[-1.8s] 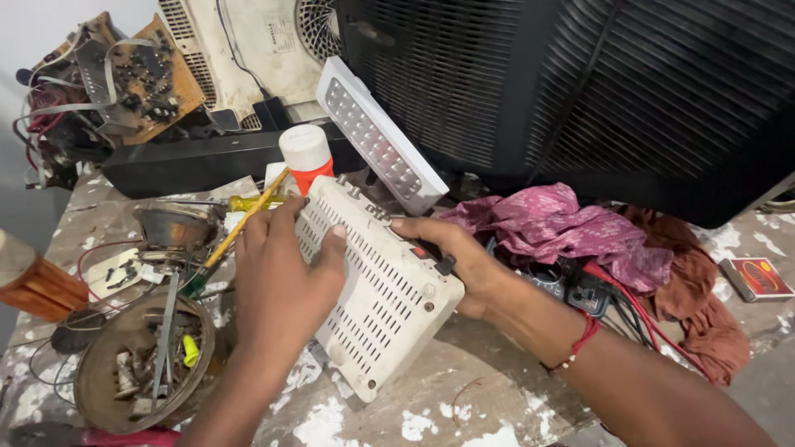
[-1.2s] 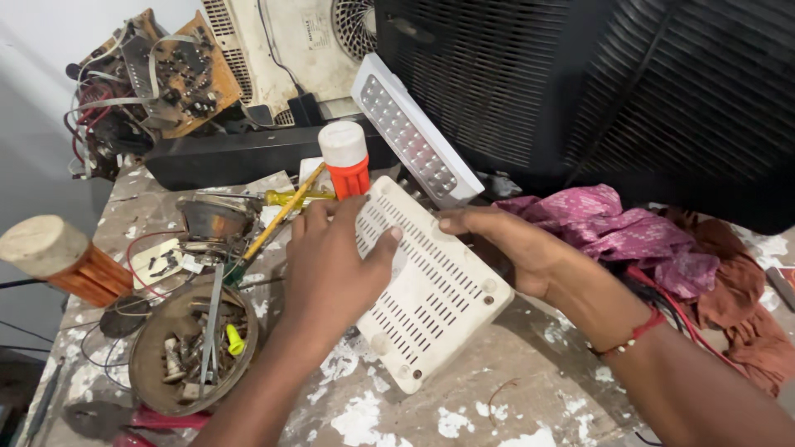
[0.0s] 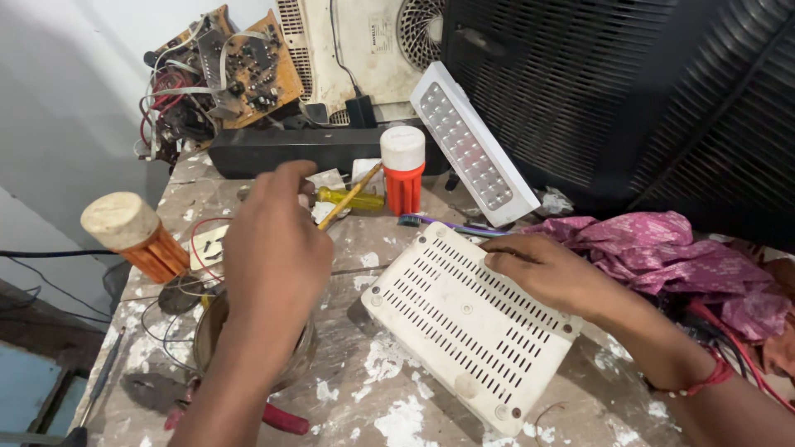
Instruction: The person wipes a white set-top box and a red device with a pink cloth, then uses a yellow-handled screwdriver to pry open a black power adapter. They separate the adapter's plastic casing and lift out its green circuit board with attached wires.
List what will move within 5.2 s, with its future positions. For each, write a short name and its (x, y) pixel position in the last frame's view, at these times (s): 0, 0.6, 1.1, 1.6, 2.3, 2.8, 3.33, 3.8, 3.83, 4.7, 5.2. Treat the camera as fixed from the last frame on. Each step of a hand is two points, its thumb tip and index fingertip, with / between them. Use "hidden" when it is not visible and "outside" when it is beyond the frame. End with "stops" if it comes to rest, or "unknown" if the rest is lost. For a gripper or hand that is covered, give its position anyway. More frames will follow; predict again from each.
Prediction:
white and red set-top box: (470, 323) (480, 326) (482, 312) (452, 280) (466, 252) (468, 255) (443, 250) (454, 255) (456, 259) (442, 299) (440, 308)
left hand: (299, 211)/(308, 170) (417, 261)/(390, 216) (405, 209)/(401, 212) (366, 205)/(378, 216) (370, 257)/(365, 227) (364, 272)/(362, 232) (338, 257)/(332, 225) (306, 273)/(340, 235) (308, 275)/(343, 242) (362, 299)/(377, 259) (369, 295)/(375, 267)
right hand: (488, 259)/(481, 254) (497, 254)/(478, 247) (505, 240)/(488, 228) (546, 208)/(508, 214) (574, 229)/(535, 203) (577, 249)/(548, 207) (535, 246)/(519, 208) (535, 259)/(520, 211) (535, 264)/(518, 215) (556, 315)/(519, 286) (544, 342)/(513, 308)

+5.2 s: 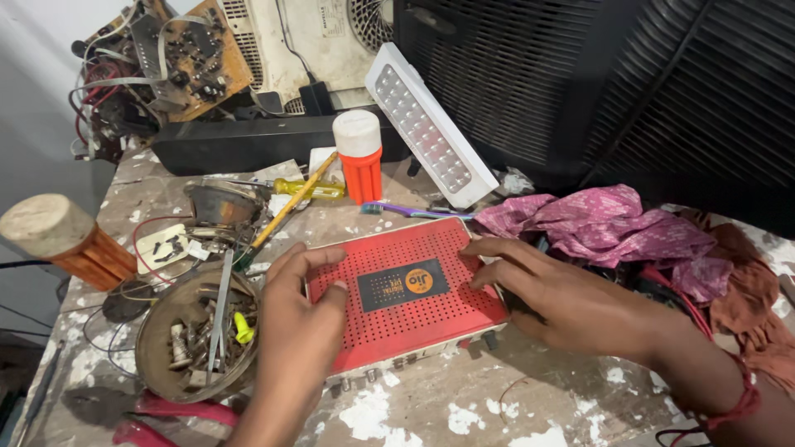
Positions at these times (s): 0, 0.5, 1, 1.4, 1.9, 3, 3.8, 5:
white and red set-top box: (404, 296) (408, 298) (410, 310) (412, 310) (413, 313) (405, 309) (405, 309) (383, 320)
pink patterned cloth: (602, 232) (602, 232) (602, 232) (602, 232) (602, 232) (555, 217) (546, 201) (558, 263)
purple toothbrush: (416, 212) (416, 212) (416, 212) (416, 212) (408, 210) (484, 221) (484, 221) hidden
left hand: (335, 288)/(340, 259) (363, 247)/(350, 210) (376, 269)/(361, 245) (359, 263)/(352, 247) (361, 265)/(360, 245) (475, 200)/(456, 147) (402, 163)/(392, 141) (364, 220)/(368, 210)
right hand: (510, 321)/(480, 290) (469, 263)/(446, 233) (461, 261)/(435, 236) (442, 203)/(437, 196) (426, 208)/(420, 204) (508, 180)/(508, 175) (560, 187)/(564, 179) (432, 304)/(418, 268)

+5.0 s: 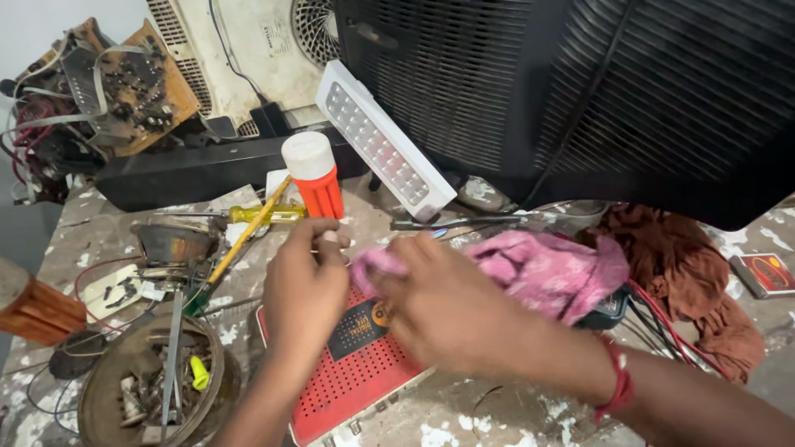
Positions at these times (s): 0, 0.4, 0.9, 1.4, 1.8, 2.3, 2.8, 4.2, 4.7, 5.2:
white and red set-top box: (354, 341) (353, 343) (349, 337) (354, 342) (365, 330) (369, 339) (361, 340) (366, 285) (361, 248) (365, 236)
pink patterned cloth: (522, 267) (491, 260) (470, 275) (482, 263) (468, 275) (498, 262) (506, 268) (489, 313) (480, 246) (446, 253)
left hand: (329, 239)/(332, 228) (310, 224)/(321, 220) (288, 217)/(307, 214) (281, 214)/(321, 224) (299, 212)/(334, 223) (397, 280)/(344, 269) (407, 285)/(329, 273) (404, 276)/(297, 230) (393, 239)/(279, 202) (404, 244)/(292, 195)
right hand: (403, 319)/(387, 283) (371, 319)/(363, 269) (335, 382)/(328, 317) (388, 322)/(374, 264) (377, 389)/(327, 335) (421, 291)/(418, 243) (419, 268)/(421, 222) (441, 256)/(419, 180) (420, 278)/(437, 153) (452, 280)/(434, 152)

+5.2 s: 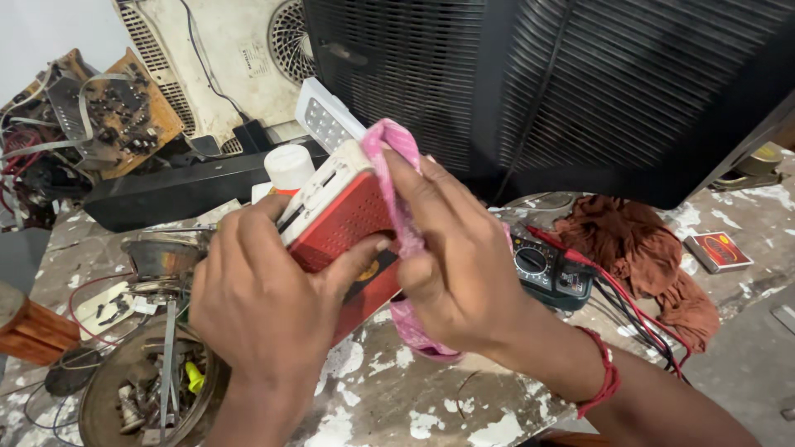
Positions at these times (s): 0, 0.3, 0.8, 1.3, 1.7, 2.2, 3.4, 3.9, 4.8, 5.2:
white and red set-top box: (344, 236) (332, 235) (336, 226) (345, 227) (350, 229) (361, 233) (352, 241) (357, 227) (347, 244) (355, 239)
pink patterned cloth: (412, 242) (409, 271) (399, 279) (407, 284) (422, 295) (439, 299) (412, 314) (445, 264) (409, 291) (399, 307)
left hand: (384, 244)/(276, 204) (363, 246)/(254, 210) (378, 243)/(273, 201) (387, 245)/(287, 204) (379, 245)/(276, 202) (356, 246)/(282, 220) (357, 269)/(304, 230) (345, 277)/(301, 236) (353, 278)/(292, 238) (345, 274)/(294, 244)
right hand: (418, 265)/(402, 157) (407, 252)/(391, 160) (397, 232)/(371, 133) (432, 196)/(378, 138) (427, 204)/(401, 172) (419, 195)/(414, 172) (388, 241)/(354, 200) (354, 298)/(315, 225) (418, 195)/(423, 165) (368, 271)/(360, 252)

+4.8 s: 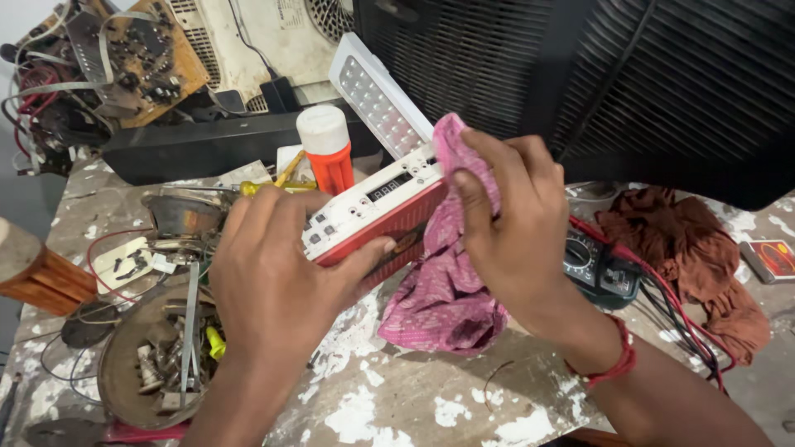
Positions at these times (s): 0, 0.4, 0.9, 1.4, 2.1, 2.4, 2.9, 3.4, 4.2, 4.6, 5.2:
white and red set-top box: (379, 217) (387, 213) (380, 213) (378, 215) (391, 225) (389, 237) (380, 233) (385, 223) (372, 224) (375, 200) (378, 232)
pink patterned cloth: (441, 273) (432, 289) (438, 284) (439, 293) (439, 285) (424, 310) (431, 315) (441, 294) (428, 300) (430, 309) (449, 326)
left hand: (382, 253)/(321, 206) (373, 249)/(324, 212) (374, 250)/(319, 204) (367, 246)/(319, 196) (410, 264)/(337, 202) (403, 270)/(339, 194) (387, 263)/(302, 194) (388, 256)/(308, 187) (407, 261)/(359, 170) (384, 236)/(340, 175) (375, 240)/(334, 162)
right hand: (460, 171)/(469, 138) (401, 248)/(396, 227) (465, 184)/(484, 178) (413, 238)/(421, 227) (463, 169)/(458, 160) (384, 227)/(372, 205) (355, 217)/(339, 207) (426, 156)/(421, 163) (394, 211)/(381, 185) (398, 231)/(377, 193) (408, 218)/(393, 173)

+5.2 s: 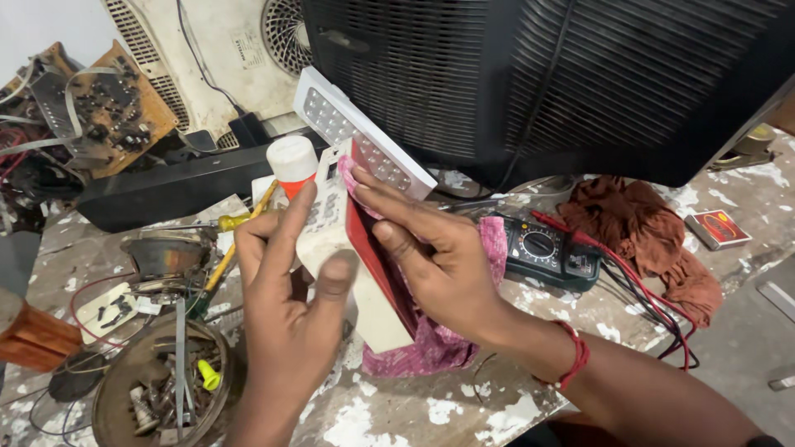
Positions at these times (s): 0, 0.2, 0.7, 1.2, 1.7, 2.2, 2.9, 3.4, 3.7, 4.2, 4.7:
white and red set-top box: (354, 248) (373, 248) (389, 242) (422, 236) (435, 229) (379, 197) (341, 185) (314, 171) (335, 182) (321, 173) (361, 165)
pink patterned cloth: (432, 329) (444, 322) (444, 322) (444, 314) (447, 310) (435, 307) (422, 308) (421, 306) (423, 304) (421, 290) (430, 274)
left hand: (351, 256)/(305, 188) (339, 266)/(326, 198) (381, 265)/(362, 197) (418, 230)/(401, 158) (439, 227)/(411, 157) (351, 158)/(338, 105) (316, 143)/(305, 105) (294, 120)/(262, 100) (338, 133)/(299, 107) (271, 104)/(230, 105) (320, 114)/(270, 85)
right hand: (381, 232)/(362, 192) (392, 212)/(373, 174) (418, 206)/(392, 176) (468, 213)/(443, 176) (465, 202)/(453, 159) (442, 232)/(424, 203) (414, 229)/(374, 199) (419, 248)/(372, 236) (394, 196)/(359, 141) (407, 194)/(391, 132) (441, 111)/(465, 44)

